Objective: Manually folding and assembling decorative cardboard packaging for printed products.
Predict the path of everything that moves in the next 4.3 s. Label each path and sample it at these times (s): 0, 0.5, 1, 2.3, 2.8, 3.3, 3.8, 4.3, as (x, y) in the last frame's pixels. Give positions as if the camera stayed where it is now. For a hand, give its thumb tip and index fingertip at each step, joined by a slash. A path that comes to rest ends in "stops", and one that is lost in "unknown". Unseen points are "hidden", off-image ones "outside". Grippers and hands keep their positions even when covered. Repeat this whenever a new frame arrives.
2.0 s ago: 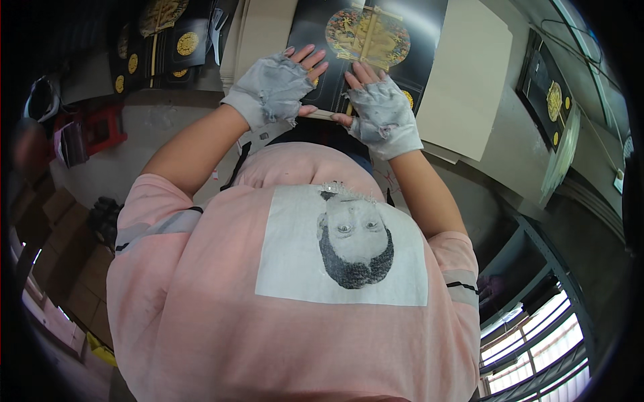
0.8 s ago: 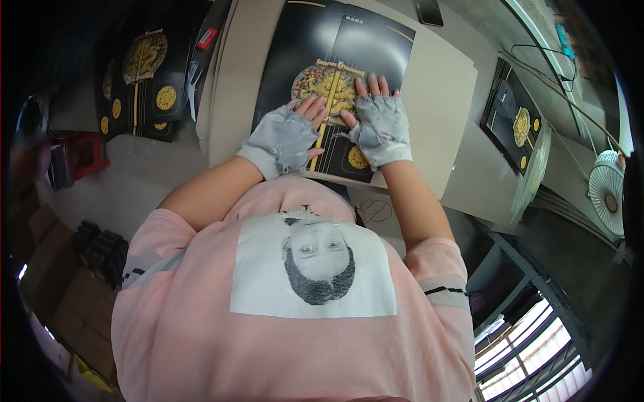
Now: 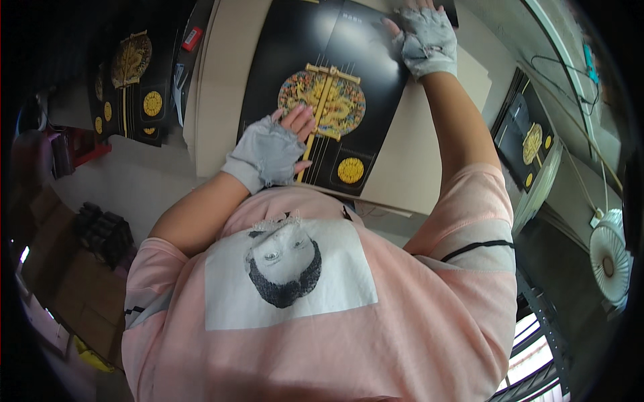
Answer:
black and gold printed cardboard sleeve: (324, 92) (325, 97) (323, 92) (324, 96) (321, 97) (240, 75) (130, 73) (121, 81)
black and gold printed cardboard sleeve: (408, 151) (408, 151) (408, 151) (408, 151) (408, 151) (408, 151) (408, 151) (309, 98)
left hand: (305, 163)/(309, 119) (304, 155)/(309, 111) (307, 155)/(315, 113) (265, 135)/(247, 96) (259, 126)/(225, 93) (186, 109)/(179, 94) (148, 98)/(133, 82) (233, 111)/(217, 80)
right hand: (385, 22)/outside (327, 171)/(346, 133) (313, 138)/(340, 108) (327, 133)/(357, 108) (355, 159)/(388, 147) (306, 124)/(320, 114) (251, 109)/(258, 92) (371, 126)/(401, 117)

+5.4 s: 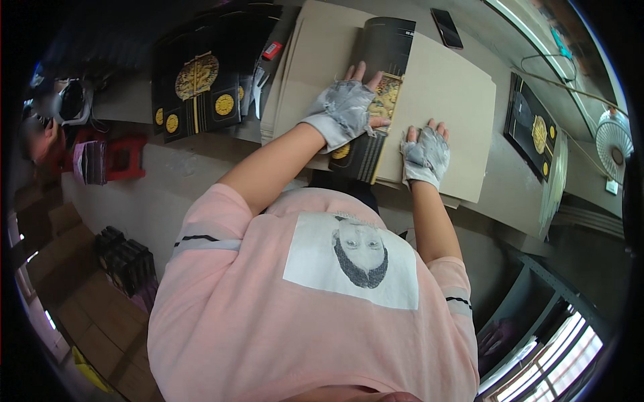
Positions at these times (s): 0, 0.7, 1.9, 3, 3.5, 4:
black and gold printed cardboard sleeve: (408, 106) (405, 121) (409, 131) (406, 127) (408, 120) (411, 116)
left hand: (384, 121)/(376, 72) (385, 120)/(385, 83) (360, 168)/(374, 126) (360, 169)/(373, 126) (363, 173)/(371, 128) (322, 125)/(318, 92)
right hand: (413, 131)/(434, 122) (385, 131)/(392, 139) (387, 121)/(387, 121) (384, 123)/(385, 124) (380, 132)/(392, 119) (369, 140)/(392, 118)

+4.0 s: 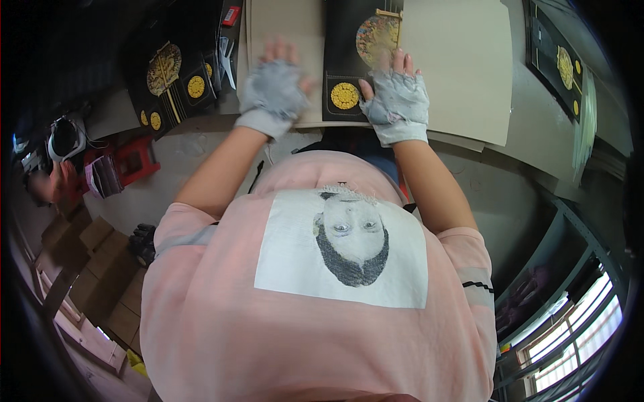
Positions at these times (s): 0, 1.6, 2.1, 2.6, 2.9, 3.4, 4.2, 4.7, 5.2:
left hand: (305, 79)/(291, 45) (341, 44)/(321, 8) (309, 93)/(302, 73) (325, 39)/(304, 21) (342, 57)/(335, 27) (340, 57)/(330, 28) (321, 41)/(301, 9) (318, 40)/(311, 22) (330, 38)/(325, 15)
right hand: (363, 84)/(384, 54) (363, 87)/(386, 57) (366, 83)/(389, 56) (368, 74)/(384, 49) (476, 98)/(491, 103) (489, 107)/(503, 113) (491, 103)/(504, 110) (494, 92)/(511, 98) (497, 95)/(508, 92)

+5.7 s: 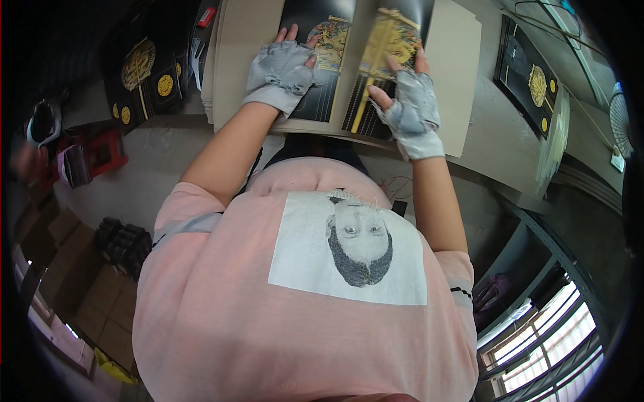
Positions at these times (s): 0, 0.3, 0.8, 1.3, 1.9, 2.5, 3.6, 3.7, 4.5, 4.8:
black and gold printed cardboard sleeve: (354, 52) (349, 50) (348, 50) (346, 49) (347, 53) (348, 52) (349, 46) (349, 45) (349, 39) (352, 34)
right hand: (370, 90)/(391, 57) (356, 80)/(384, 53) (352, 93)/(372, 52) (353, 97)/(367, 57) (352, 99)/(365, 58) (348, 115)/(347, 84) (344, 118)/(345, 87) (344, 117)/(345, 87) (373, 57)/(367, 30) outside

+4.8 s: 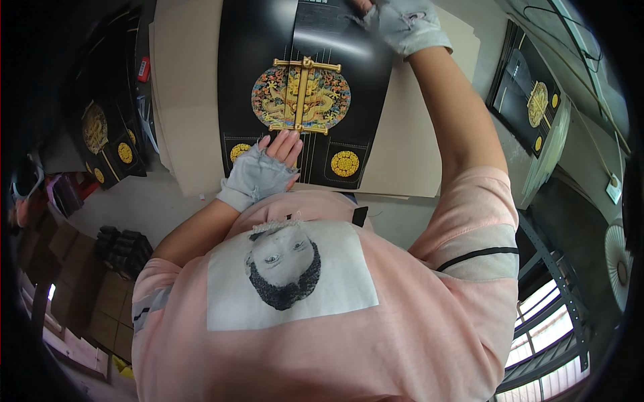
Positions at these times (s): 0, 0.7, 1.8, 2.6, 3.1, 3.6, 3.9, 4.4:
black and gold printed cardboard sleeve: (303, 88) (305, 93) (300, 83) (308, 85) (189, 86) (100, 108) stops
black and gold printed cardboard sleeve: (408, 136) (408, 136) (408, 136) (408, 136) (408, 136) (408, 136) (408, 136) (281, 104)
left hand: (291, 176)/(297, 141) (291, 166)/(297, 131) (294, 173)/(297, 140) (309, 172)/(312, 129) (214, 173)/(220, 144) (121, 148)/(120, 118) (160, 133)/(154, 104) (204, 117)/(179, 92)
right hand: outside (315, 158)/(327, 110) outside (354, 149)/(384, 129) (267, 136)/(280, 82) (336, 105)/(363, 79) (359, 112)/(391, 93) (356, 112)/(388, 94)

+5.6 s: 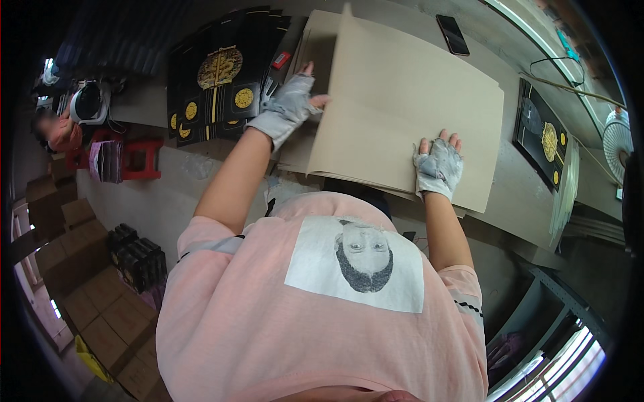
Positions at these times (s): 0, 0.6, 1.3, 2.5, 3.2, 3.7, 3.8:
black and gold printed cardboard sleeve: (404, 113) (413, 121) (416, 130) (416, 129) (414, 118) (418, 101) (412, 119)
left hand: (330, 101)/(311, 62) (397, 118)/(393, 84) (374, 166)/(384, 130) (369, 182)/(379, 144) (362, 127)/(357, 95) (368, 20)/outside unknown
right hand: (424, 142)/(446, 131) (418, 141)/(428, 135) (392, 136)/(395, 144) (386, 153)/(396, 139) (383, 159)/(399, 137) (377, 168)/(393, 145) (378, 168)/(394, 145)

